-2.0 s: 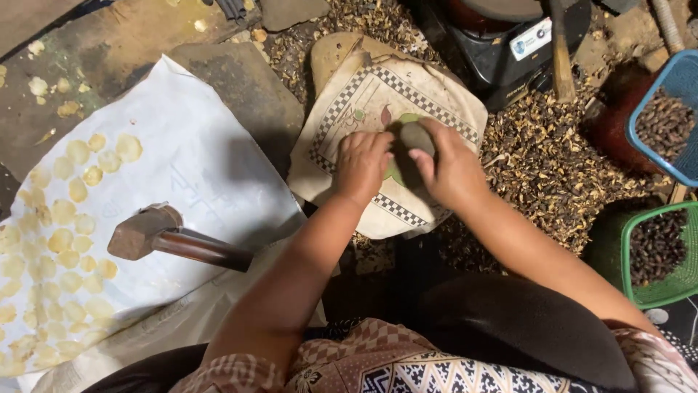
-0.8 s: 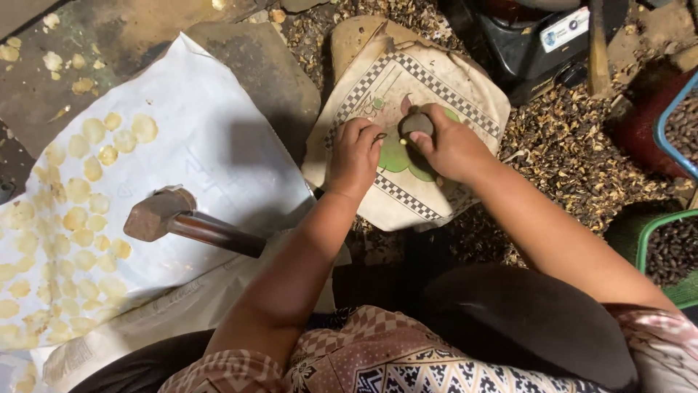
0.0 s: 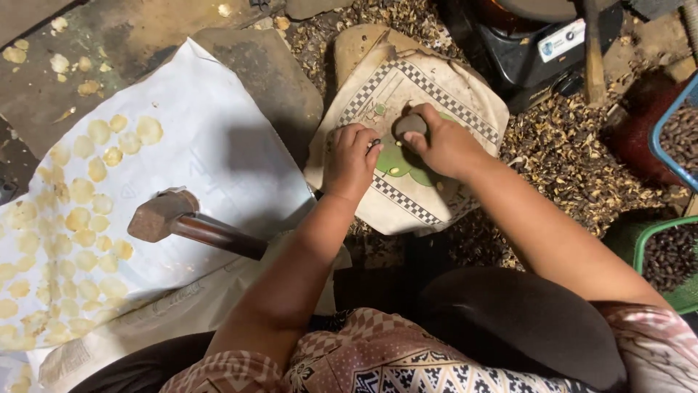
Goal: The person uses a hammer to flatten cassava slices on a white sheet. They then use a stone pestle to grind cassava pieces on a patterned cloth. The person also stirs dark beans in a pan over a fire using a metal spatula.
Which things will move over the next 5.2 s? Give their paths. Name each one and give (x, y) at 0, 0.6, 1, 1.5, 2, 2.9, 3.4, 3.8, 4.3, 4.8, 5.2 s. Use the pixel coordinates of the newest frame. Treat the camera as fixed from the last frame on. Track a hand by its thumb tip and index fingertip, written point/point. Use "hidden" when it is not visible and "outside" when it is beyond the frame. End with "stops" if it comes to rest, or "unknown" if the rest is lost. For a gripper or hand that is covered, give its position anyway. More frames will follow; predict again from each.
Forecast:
rounded grey stone pestle: (411, 128) (388, 145) (392, 143) (393, 129) (389, 136) (427, 101) (437, 94) stops
handful of pale shelled kernels: hidden hidden hidden hidden hidden (404, 161) (404, 161) (394, 159) (365, 163) (374, 168) (332, 132)
left hand: (382, 145)/(376, 136) (370, 148)/(370, 130) (374, 149)/(371, 139) (367, 150)/(364, 140) (369, 150)/(360, 132) (369, 154)/(357, 121) (375, 136)/(379, 130) (408, 161)/(403, 161) (369, 140)/(378, 153) (369, 148)/(382, 149) (331, 106)/(340, 121)
right hand: (411, 140)/(414, 116) (390, 158)/(389, 130) (394, 157)/(393, 130) (392, 140)/(392, 110) (393, 149)/(392, 123) (428, 130)/(413, 96) (422, 182)/(420, 174) (416, 166)/(421, 163) (432, 144)/(435, 137) (411, 161)/(414, 150) (434, 109)/(428, 86)

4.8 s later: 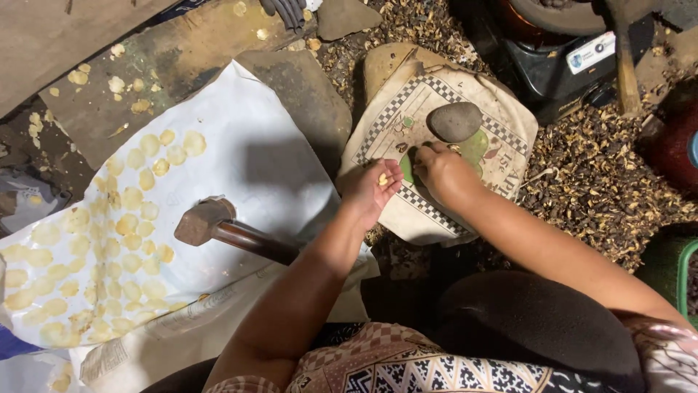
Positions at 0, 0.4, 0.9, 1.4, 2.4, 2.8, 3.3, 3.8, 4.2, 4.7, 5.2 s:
hammer with dark brown handle: (226, 230) (226, 230) (218, 224) (259, 143) (269, 109) (204, 80) (241, 95) (197, 104) (251, 124) (241, 133) (233, 129)
handful of pale shelled kernels: (384, 179) (345, 143) (116, 215) (157, 192) (234, 150) hidden hidden hidden hidden hidden hidden
left hand: (380, 160)/(392, 161) (345, 119)/(352, 133) (72, 208)/(95, 202) (261, 134)/(261, 128) (227, 155)/(221, 151) (252, 127)/(237, 123) (237, 158)/(226, 149) (238, 143)/(209, 121) (222, 148)/(210, 138) (225, 154)/(210, 144) (219, 148)/(216, 144)
right hand: (420, 172)/(423, 163) (436, 119)/(431, 99) (222, 232)/(237, 218) (257, 151)/(288, 142) (269, 122)/(295, 109) (223, 83)/(232, 80) (243, 109)/(271, 96) (221, 109)/(238, 118) (252, 133)/(279, 122) (245, 143)/(269, 135) (236, 138)/(262, 127)

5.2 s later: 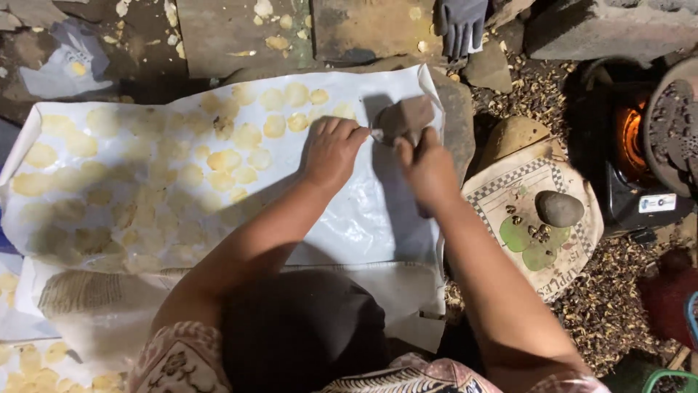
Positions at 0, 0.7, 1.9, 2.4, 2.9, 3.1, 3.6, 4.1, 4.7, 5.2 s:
hammer with dark brown handle: (412, 138) (425, 109) (416, 128) (396, 145) (376, 156) (381, 147) (376, 125) (385, 123) (422, 145) (433, 147)
left hand: (365, 136)/(367, 132) (354, 143)/(355, 136) (329, 133)/(333, 123) (332, 142)/(329, 138) (326, 142)/(324, 120) (318, 145)/(301, 119) (320, 142)/(303, 115) (318, 143)/(300, 113) (325, 157)/(306, 119) (249, 171)/(258, 160)
right hand: (398, 142)/(420, 145) (414, 110)/(432, 118) (400, 132)/(426, 135) (382, 151)/(405, 148) (362, 165)/(386, 157) (372, 154)/(392, 152) (362, 131)/(386, 133) (371, 131)/(397, 132) (408, 146)/(427, 152) (661, 214)/outside

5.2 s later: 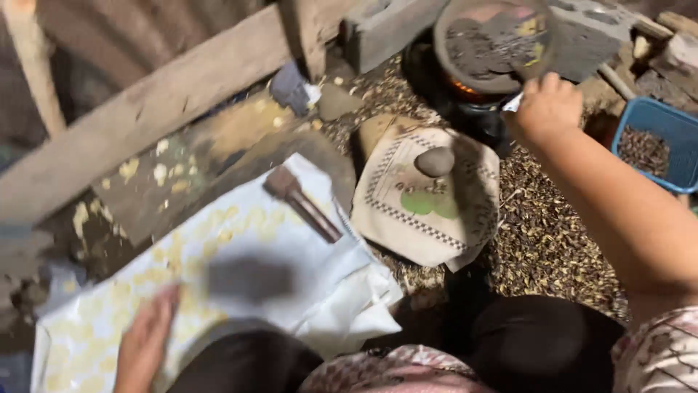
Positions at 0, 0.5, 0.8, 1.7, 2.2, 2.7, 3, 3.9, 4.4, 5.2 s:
slotted metal spatula with wooden handle: (523, 74) (590, 71) (540, 95) (545, 99) (531, 96) (526, 94) (526, 94) (528, 109) (517, 101) (516, 99)
left hand: (172, 310)/(182, 296) (236, 342)/(224, 308) (223, 327)/(213, 296) (213, 329)/(201, 295) (204, 327)/(200, 294) (206, 325)/(202, 295) (210, 322)/(210, 291) (218, 320)/(212, 291) (213, 321)/(210, 292) (222, 314)/(214, 287)
right hand: (501, 117)/(535, 96) (573, 123)/(574, 101) (534, 125)/(522, 125) (543, 131)/(531, 132) (527, 122)/(527, 124) (525, 126)/(527, 126) (529, 131)/(528, 131) (543, 138)/(542, 139) (527, 129)/(527, 131) (529, 127)/(527, 127)

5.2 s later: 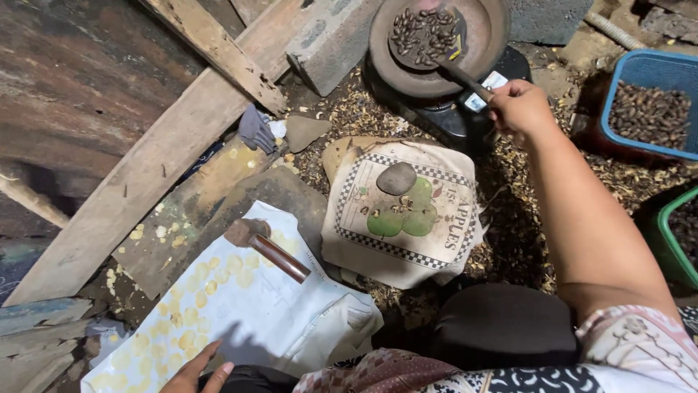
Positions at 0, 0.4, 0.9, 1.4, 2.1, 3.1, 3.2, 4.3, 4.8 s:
rounded grey stone pestle: (396, 178) (396, 178) (396, 178) (396, 178) (396, 178) (396, 178) (396, 178) (396, 178) (360, 181)
slotted metal spatula with wooden handle: (459, 75) (458, 69) (456, 78) (454, 76) (453, 81) (367, 117) stops
handful of dark roasted beans: hidden hidden hidden hidden hidden (399, 52) (407, 49) (364, 153) (369, 186)
left hand: (226, 370)/(218, 344) (224, 369)/(215, 345) (223, 372)/(214, 346) (223, 373)/(213, 348) (224, 371)/(215, 345) (285, 326)/(284, 280) (311, 275)/(314, 240) (352, 147)/(364, 146) (370, 212)/(371, 210)
right hand: (491, 97)/(490, 98) (491, 91)/(489, 93) (495, 99)/(492, 101) (494, 99)/(489, 101) (494, 100)/(491, 103) (405, 43)/(427, 29) (415, 44)/(419, 36) (382, 121)/(381, 119) (392, 203)/(374, 186)

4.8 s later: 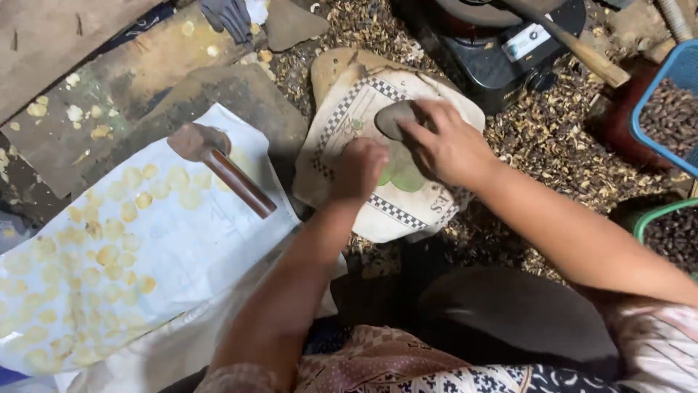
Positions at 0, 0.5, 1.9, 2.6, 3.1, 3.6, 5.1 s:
rounded grey stone pestle: (397, 119) (420, 145) (396, 159) (390, 149) (403, 135) (391, 154) (373, 146)
handful of dark roasted beans: (398, 128) (388, 162) (382, 158) (375, 154) (370, 152) (377, 152) hidden
left hand: (386, 158)/(386, 156) (391, 169)/(390, 156) (387, 157)/(384, 144) (386, 156)/(380, 142) (373, 156)/(370, 145) (381, 155)/(375, 145) (367, 161)/(352, 142)
right hand: (416, 155)/(403, 129) (422, 160)/(427, 129) (402, 172)/(397, 147) (401, 161)/(394, 138) (407, 142)/(409, 119) (396, 162)/(393, 137) (383, 158)/(377, 133)

